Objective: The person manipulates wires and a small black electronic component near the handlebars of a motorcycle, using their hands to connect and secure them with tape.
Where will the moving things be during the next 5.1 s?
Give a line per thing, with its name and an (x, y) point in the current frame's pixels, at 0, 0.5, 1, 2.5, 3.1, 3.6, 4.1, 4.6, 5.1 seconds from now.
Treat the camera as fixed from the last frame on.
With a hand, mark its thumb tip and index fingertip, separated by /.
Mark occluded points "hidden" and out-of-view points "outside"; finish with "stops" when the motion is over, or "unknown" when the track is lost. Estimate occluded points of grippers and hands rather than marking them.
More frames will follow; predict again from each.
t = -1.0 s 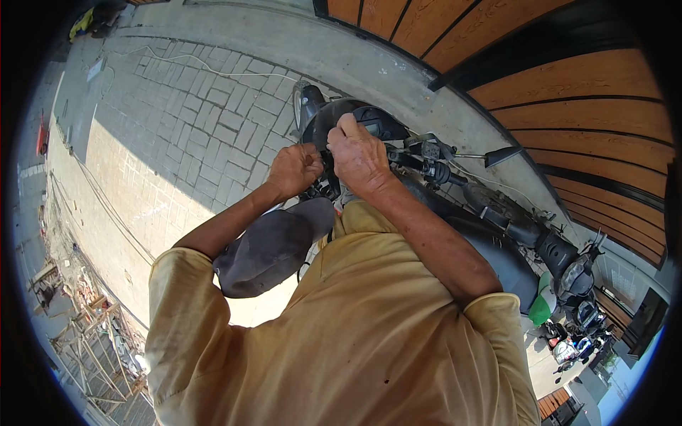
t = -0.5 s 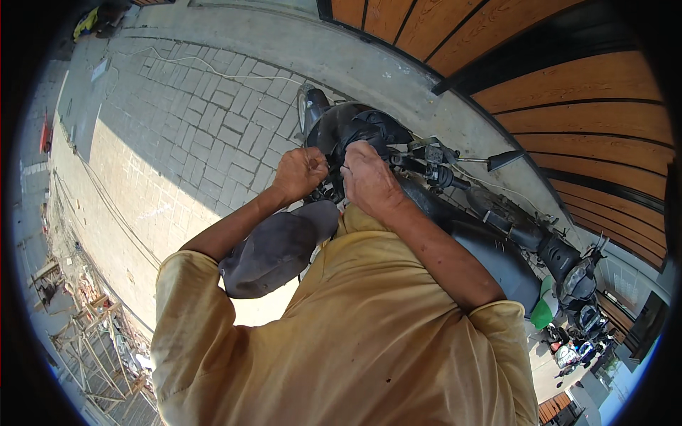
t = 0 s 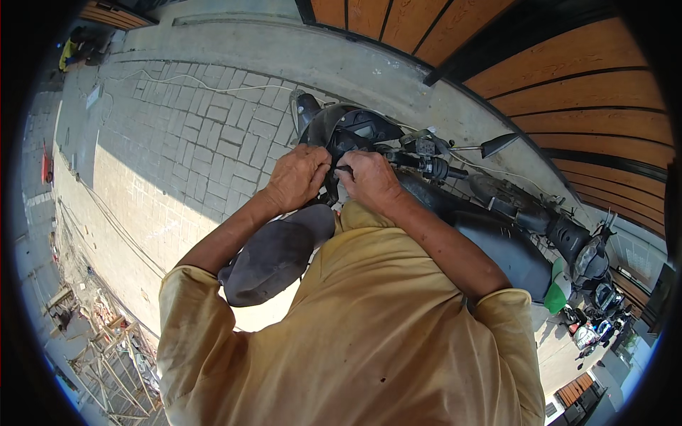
left hand: (324, 165)/(324, 161) (320, 160)/(325, 159) (326, 172)/(327, 166) (323, 169)/(322, 171) (324, 168)/(320, 169) (323, 168)/(317, 169) (321, 170)/(320, 164) (317, 171)/(317, 167) (304, 164)/(305, 163)
right hand: (342, 169)/(343, 164) (333, 163)/(338, 163) (332, 164)/(335, 164) (337, 164)/(338, 159) (336, 177)/(334, 174) (325, 163)/(332, 164) (335, 169)/(338, 173) (333, 169)/(330, 170) (348, 174)/(354, 169)

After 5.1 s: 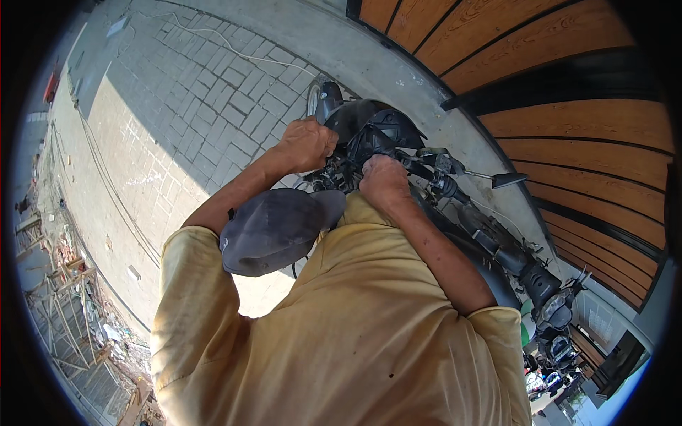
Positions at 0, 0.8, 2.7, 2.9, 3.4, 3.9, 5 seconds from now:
left hand: (324, 147)/(324, 146) (347, 150)/(341, 149) (335, 154)/(355, 110) (336, 157)/(356, 111) (344, 157)/(347, 116) (342, 156)/(353, 117) (338, 152)/(347, 130)
right hand: (363, 169)/(369, 166) (354, 159)/(354, 155) (352, 155)/(353, 153) (349, 158)/(349, 156) (352, 151)/(357, 148) (352, 156)/(351, 150) (352, 157)/(349, 156)

